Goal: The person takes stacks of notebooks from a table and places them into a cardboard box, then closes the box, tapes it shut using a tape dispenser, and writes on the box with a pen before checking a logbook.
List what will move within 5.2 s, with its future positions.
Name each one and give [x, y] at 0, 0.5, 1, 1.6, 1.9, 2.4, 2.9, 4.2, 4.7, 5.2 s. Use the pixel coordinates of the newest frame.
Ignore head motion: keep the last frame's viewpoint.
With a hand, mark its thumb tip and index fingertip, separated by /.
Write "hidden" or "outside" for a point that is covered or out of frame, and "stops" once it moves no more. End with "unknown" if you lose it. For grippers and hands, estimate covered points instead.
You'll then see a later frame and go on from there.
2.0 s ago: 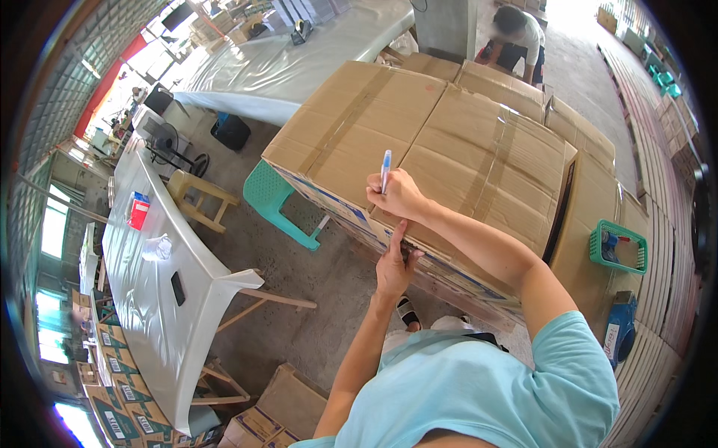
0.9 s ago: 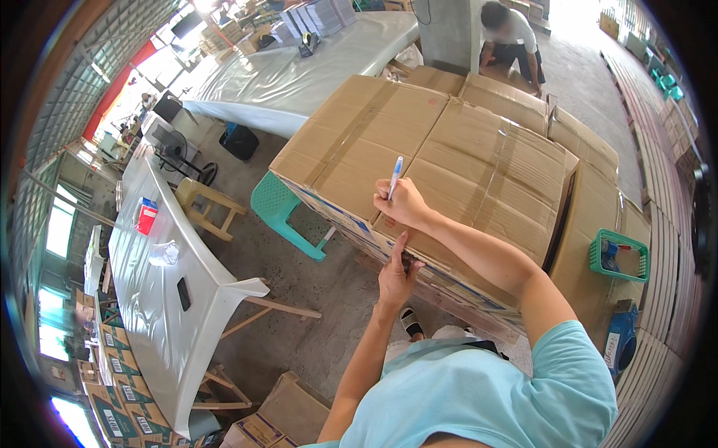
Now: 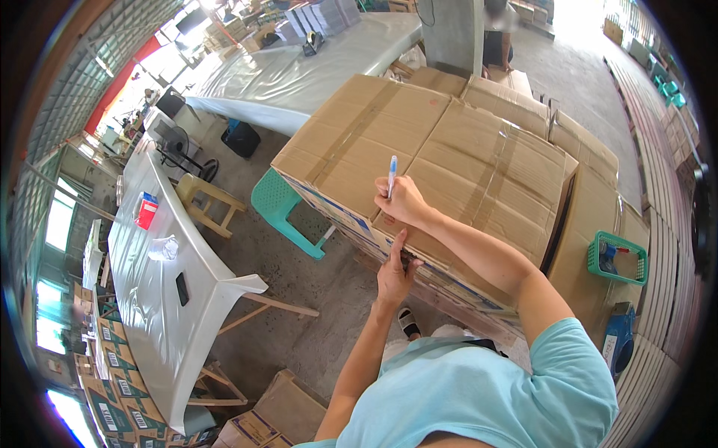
blue and pink ballpoint pen: [392, 178] [406, 181] [412, 177] [410, 178] [410, 177] [412, 177] [496, 159] [483, 262] [218, 223] [192, 173]
left hand: [419, 261]/[400, 231] [418, 260]/[399, 230] [421, 260]/[400, 230] [422, 260]/[401, 230] [421, 260]/[400, 230] [419, 260]/[399, 230] [422, 262]/[403, 228] [337, 279]/[330, 266] [120, 348]/[100, 330] unknown
right hand: [381, 195]/[393, 194] [391, 197]/[403, 198] [391, 192]/[405, 195] [394, 194]/[405, 196] [394, 194]/[405, 196] [397, 193]/[406, 194] [459, 149]/[474, 170] [474, 227]/[460, 244] [201, 224]/[222, 218] [177, 174]/[183, 177]

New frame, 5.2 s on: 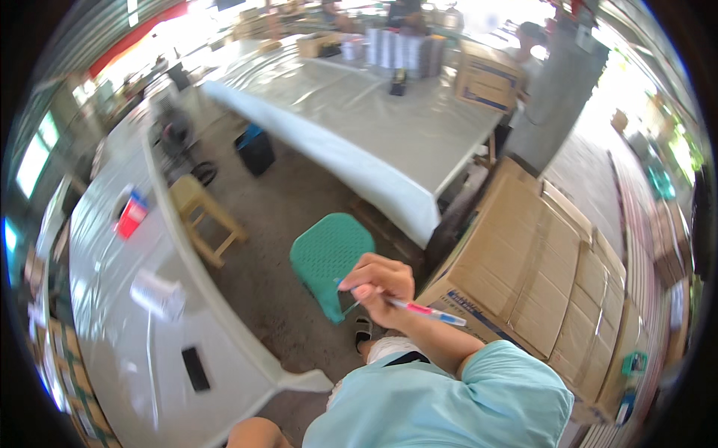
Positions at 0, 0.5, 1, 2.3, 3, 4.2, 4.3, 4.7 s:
blue and pink ballpoint pen: [413, 308] [433, 229] [470, 209] [471, 209] [446, 70] [436, 80] stops
right hand: [355, 290]/[349, 288] [397, 204]/[395, 214] [443, 181]/[434, 194] [448, 186]/[450, 194] [436, 61]/[448, 54] [428, 71]/[445, 73] stops

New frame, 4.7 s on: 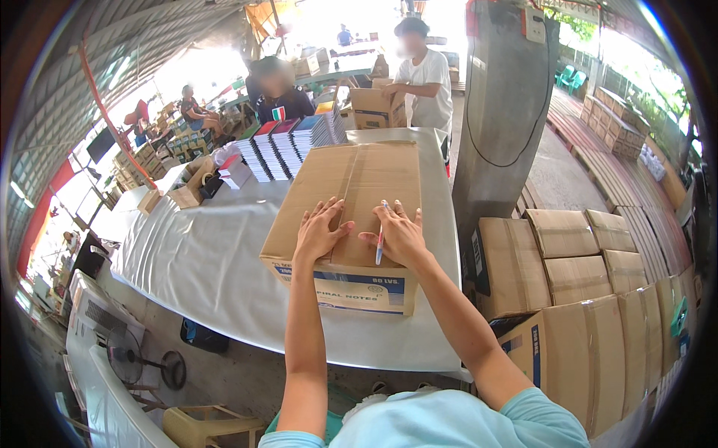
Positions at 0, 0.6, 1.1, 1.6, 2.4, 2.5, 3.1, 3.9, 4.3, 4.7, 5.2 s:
blue and pink ballpoint pen: [380, 240] [385, 240] [384, 240] [448, 243] [441, 195] [438, 194] [463, 158] [494, 236] [520, 272] [496, 273] [529, 276]
spiral logbook with red floral cover: hidden hidden hidden hidden [421, 186] [417, 187] [447, 162] [377, 233] [338, 238] [338, 242] [338, 247]
left hand: [354, 226]/[339, 201] [354, 224]/[340, 201] [353, 225]/[338, 199] [347, 223]/[333, 200] [351, 242]/[351, 242] [349, 243]/[350, 244] [353, 242]/[350, 240] [412, 267]/[413, 243] [278, 278]/[274, 265] [325, 281]/[298, 259] [376, 288]/[369, 265]
right hand: [360, 237]/[381, 210] [361, 239]/[380, 212] [359, 240]/[377, 212] [438, 215]/[420, 207] [435, 208]/[439, 214] [430, 201]/[437, 206] [451, 167]/[458, 162] [474, 240]/[475, 240] [513, 256]/[493, 259] [512, 257]/[464, 261] [551, 267]/[497, 255]

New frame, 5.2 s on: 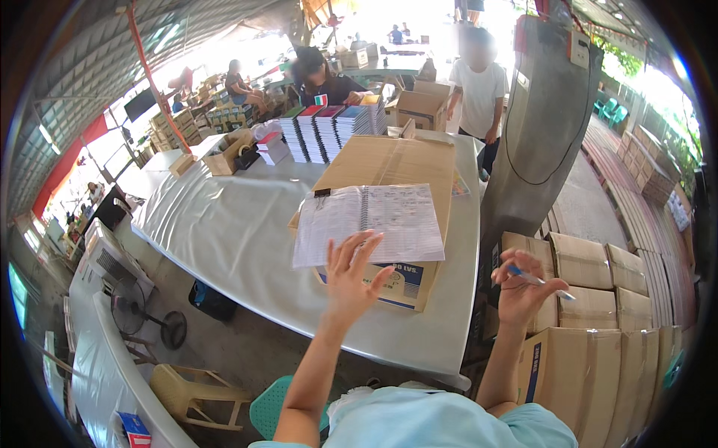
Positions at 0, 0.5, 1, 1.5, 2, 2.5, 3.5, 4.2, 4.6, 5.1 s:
blue and pink ballpoint pen: [540, 282] [422, 187] [409, 193] [405, 192] [404, 195] [407, 193] [409, 191] [417, 189] [523, 303] [517, 339]
spiral logbook with red floral cover: [365, 224] [372, 216] [372, 216] [372, 214] [372, 215] [371, 216] hidden [372, 217] [373, 221] [448, 253]
left hand: [394, 270]/[391, 246] [408, 263]/[399, 237] [402, 270]/[391, 234] stops
right hand: [562, 277]/[513, 256] [390, 186]/[394, 195] [384, 206]/[393, 206] [383, 206]/[392, 209] [383, 207]/[393, 209] [387, 206]/[395, 209] [390, 204]/[397, 207] [399, 195]/[404, 200] [532, 289]/[524, 304] [508, 330]/[482, 333]

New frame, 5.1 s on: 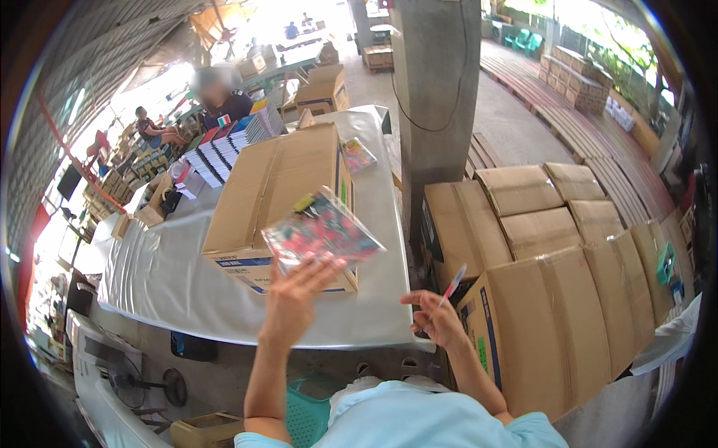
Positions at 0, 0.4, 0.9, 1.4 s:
blue and pink ballpoint pen: [448, 293] [479, 252] [426, 116] [416, 254]
spiral logbook with red floral cover: [322, 234] [438, 242] [385, 92] [363, 130]
left hand: [317, 288]/[342, 265] [361, 304]/[352, 265] [318, 251]/[312, 235] [312, 239]/[294, 218]
right hand: [431, 288]/[408, 297] [447, 254]/[447, 247] [405, 111]/[411, 109] [405, 249]/[396, 258]

